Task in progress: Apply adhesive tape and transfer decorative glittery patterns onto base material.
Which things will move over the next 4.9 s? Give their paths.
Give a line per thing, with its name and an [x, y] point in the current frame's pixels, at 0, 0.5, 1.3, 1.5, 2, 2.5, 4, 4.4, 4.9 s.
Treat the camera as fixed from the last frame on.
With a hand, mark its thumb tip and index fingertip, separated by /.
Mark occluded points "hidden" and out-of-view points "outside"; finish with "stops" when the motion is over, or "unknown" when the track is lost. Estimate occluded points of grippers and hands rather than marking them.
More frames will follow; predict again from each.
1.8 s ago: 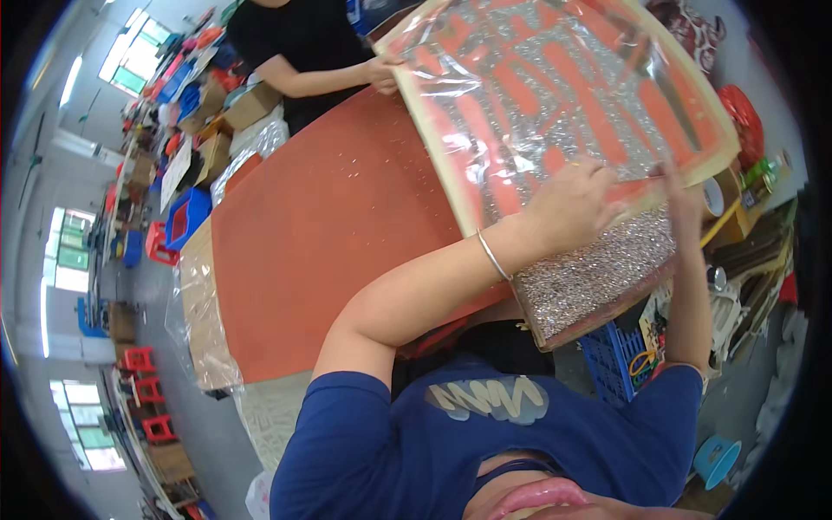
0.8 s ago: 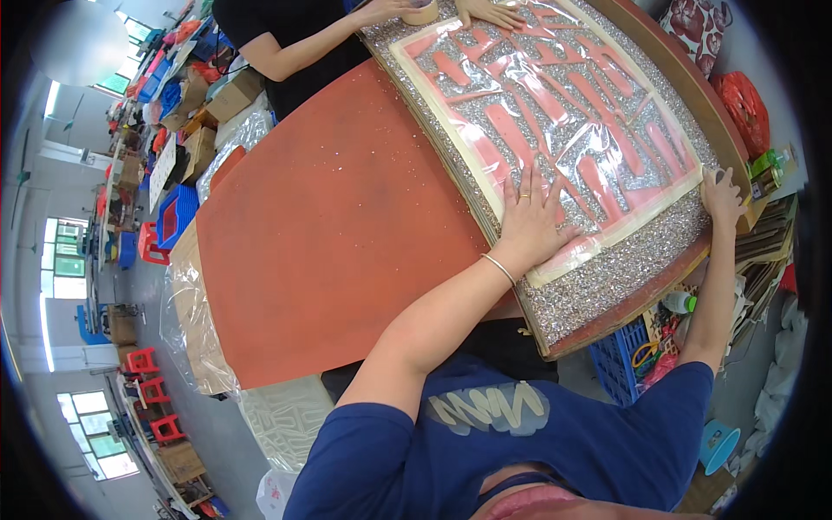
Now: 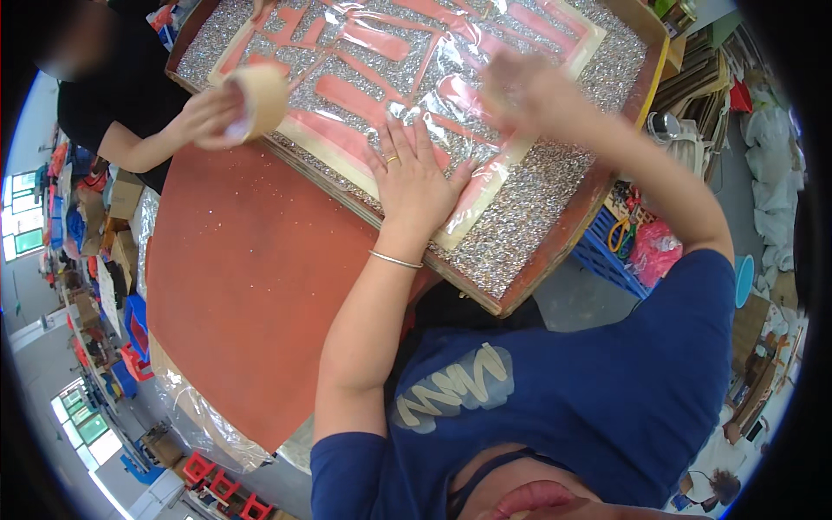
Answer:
pink patterned stencil sheet with clear adhesive film: [410, 75] [415, 44] [377, 48] [381, 43] [384, 35] [384, 33] [421, 29] [416, 35] [409, 42]
beige masking tape roll: [503, 94] [494, 111] [453, 29] outside outside outside [412, 80] outside outside
left hand: [469, 163]/[411, 117] [484, 172]/[418, 122] [510, 169]/[434, 119] [515, 166]/[439, 110] [517, 166]/[443, 112] [515, 171]/[444, 115] [502, 176]/[437, 120] unknown
right hand: [501, 105]/[492, 74] [493, 132]/[479, 94] [466, 25]/outside outside outside outside [418, 71]/[411, 48] outside outside

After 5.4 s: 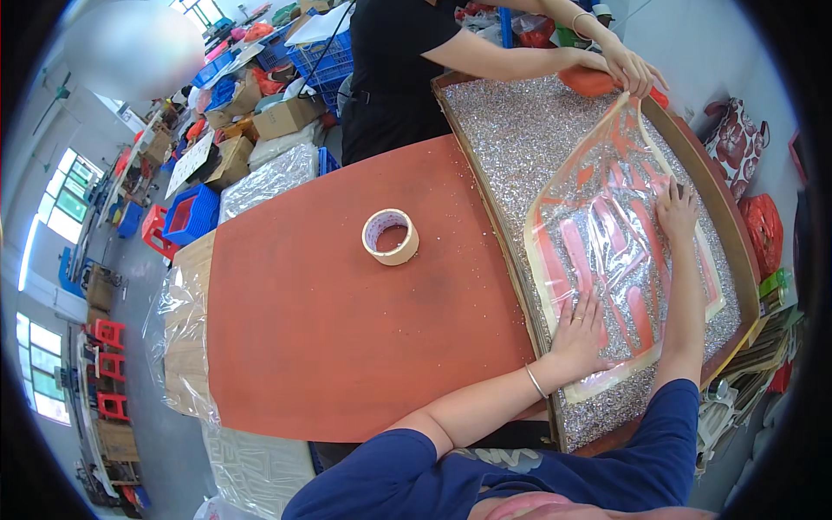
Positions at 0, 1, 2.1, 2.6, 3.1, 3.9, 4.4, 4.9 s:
pink patterned stencil sheet with clear adhesive film: [619, 243] hidden [599, 229] [616, 234] [609, 232] [615, 242] [621, 247] [626, 253]
beige masking tape roll: [673, 199] [676, 200] [672, 205] [656, 201] [566, 238] [598, 226] [686, 298] [669, 286]
right hand: [663, 201]/[676, 177] [668, 197]/[679, 178] [610, 81]/[616, 30] [632, 206]/[645, 194] [570, 240]/[575, 210] [598, 232]/[613, 209] [675, 308]/[687, 294] [647, 304]/[658, 290]

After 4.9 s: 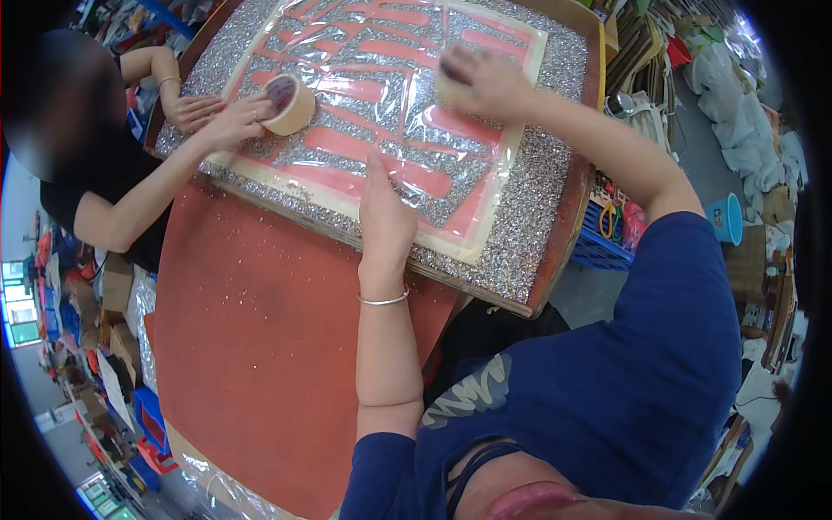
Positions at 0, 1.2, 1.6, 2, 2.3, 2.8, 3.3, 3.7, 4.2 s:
pink patterned stencil sheet with clear adhesive film: [383, 97] [348, 116] [336, 115] [343, 93] [345, 78] [323, 154] [354, 97] [379, 82] [371, 101]
beige masking tape roll: [456, 78] [388, 148] [427, 106] [437, 82] [307, 140] [356, 53] [339, 163] [452, 4] [367, 34]
left hand: [388, 198]/[373, 158] [389, 175]/[340, 146] [385, 187]/[339, 159] [486, 190]/[469, 177] [483, 180]/[467, 181] [459, 202]/[446, 202] [465, 210]/[448, 193] [464, 216]/[440, 189] [482, 219]/[450, 192]
right hand: [452, 113]/[449, 92] [396, 171]/[357, 136] [444, 112]/[413, 77] [451, 91]/[418, 52] [316, 146]/[277, 124] [357, 52]/[341, 27] [363, 176]/[323, 144] [415, 24]/[420, 3] [363, 52]/[364, 21]

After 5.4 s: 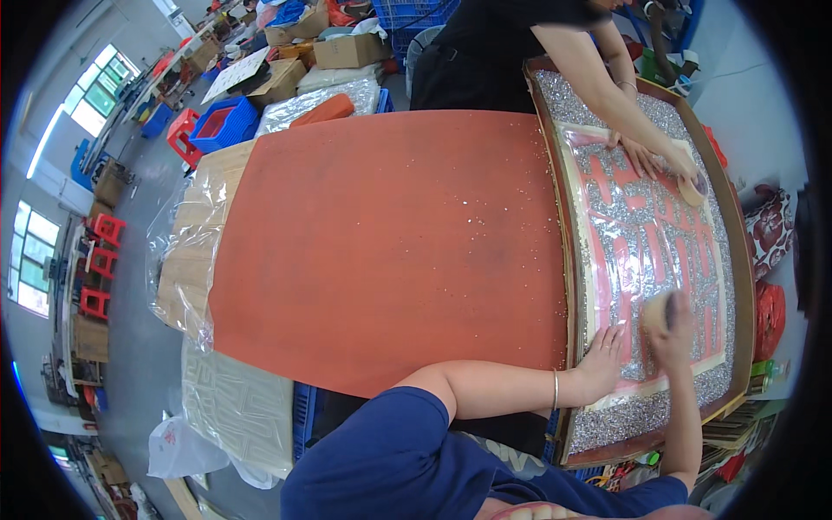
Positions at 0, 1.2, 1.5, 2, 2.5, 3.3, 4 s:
pink patterned stencil sheet with clear adhesive film: [650, 247] [654, 253] [651, 257] [664, 271] [663, 279] stops
beige masking tape roll: [662, 315] [726, 315] [668, 294] [725, 275] [710, 335] [704, 333] [734, 370]
left hand: [614, 378]/[618, 342] [608, 396]/[613, 342] [606, 400]/[612, 338] [604, 399]/[612, 335] [605, 387]/[614, 327] [593, 327]/[606, 289] [613, 361]/[612, 313]
right hand: [667, 320]/[688, 290] [719, 312]/[742, 309] [662, 306]/[684, 279] [709, 272]/[731, 264] [690, 346]/[712, 327] [685, 336]/[706, 321] [725, 370]/[735, 370]

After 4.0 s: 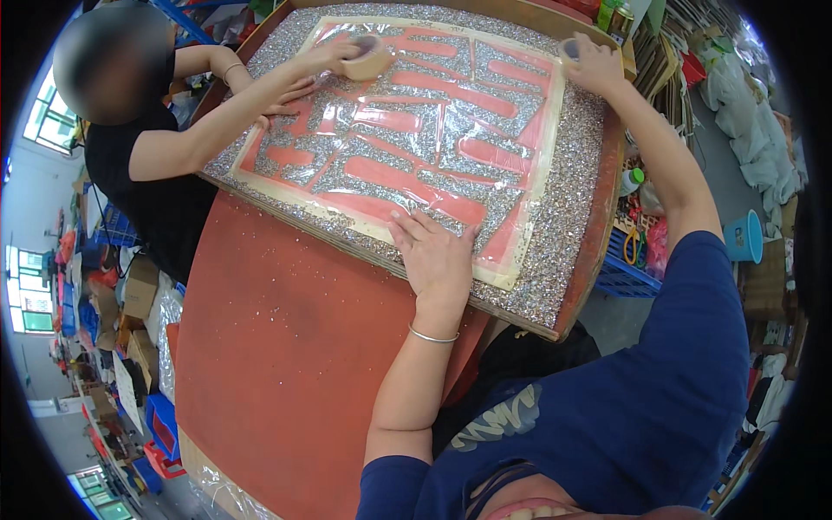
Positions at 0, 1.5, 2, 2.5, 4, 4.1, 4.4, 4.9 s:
pink patterned stencil sheet with clear adhesive film: [410, 126] [393, 118] [380, 127] [387, 118] [406, 101] [404, 101] [391, 112] [392, 116]
beige masking tape roll: [573, 55] [589, 67] stops
left hand: [470, 229]/[414, 213] [463, 222]/[410, 199] [469, 210]/[414, 191] [465, 210]/[405, 195] [471, 212]/[405, 198] [473, 211]/[407, 196] [467, 213]/[401, 199] [475, 211]/[411, 192]
right hand: [567, 66]/[574, 52] [481, 60]/[465, 39] [471, 51]/[466, 37] [497, 55]/[497, 40] [508, 47]/[505, 47] [510, 47]/[508, 47] [499, 48]/[506, 53] [507, 49]/[511, 52]

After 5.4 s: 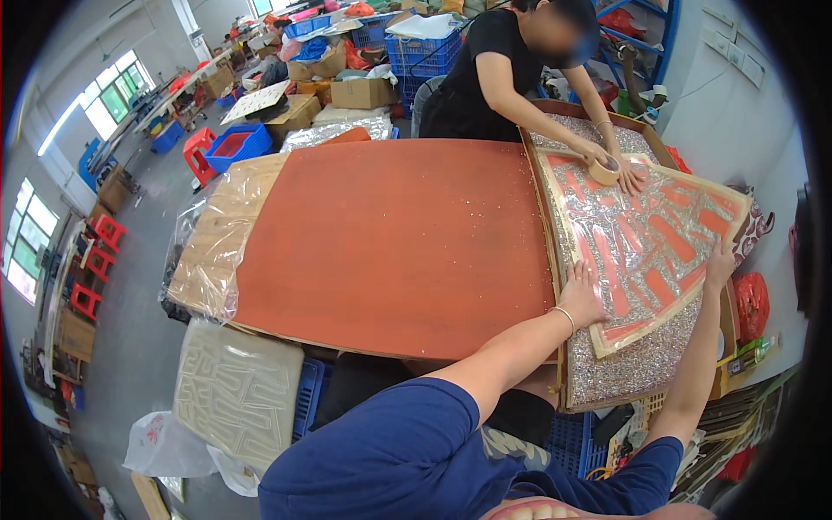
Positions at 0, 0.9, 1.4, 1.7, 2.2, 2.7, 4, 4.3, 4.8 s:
pink patterned stencil sheet with clear adhesive film: [637, 240] [624, 235] [660, 231] [698, 220] [759, 203] [726, 176] [421, 233] [423, 230] [419, 226]
left hand: [608, 318]/[592, 271] [603, 302]/[590, 274] [595, 292]/[582, 270] [592, 295]/[592, 278] [590, 299]/[589, 288] [624, 294]/[613, 262] [314, 303]/[322, 297] [304, 295]/[322, 294] [320, 299]/[324, 292]
right hand: [719, 238]/[720, 237] [714, 229]/[715, 227] [750, 191]/[750, 188] [793, 185]/[794, 180] unknown

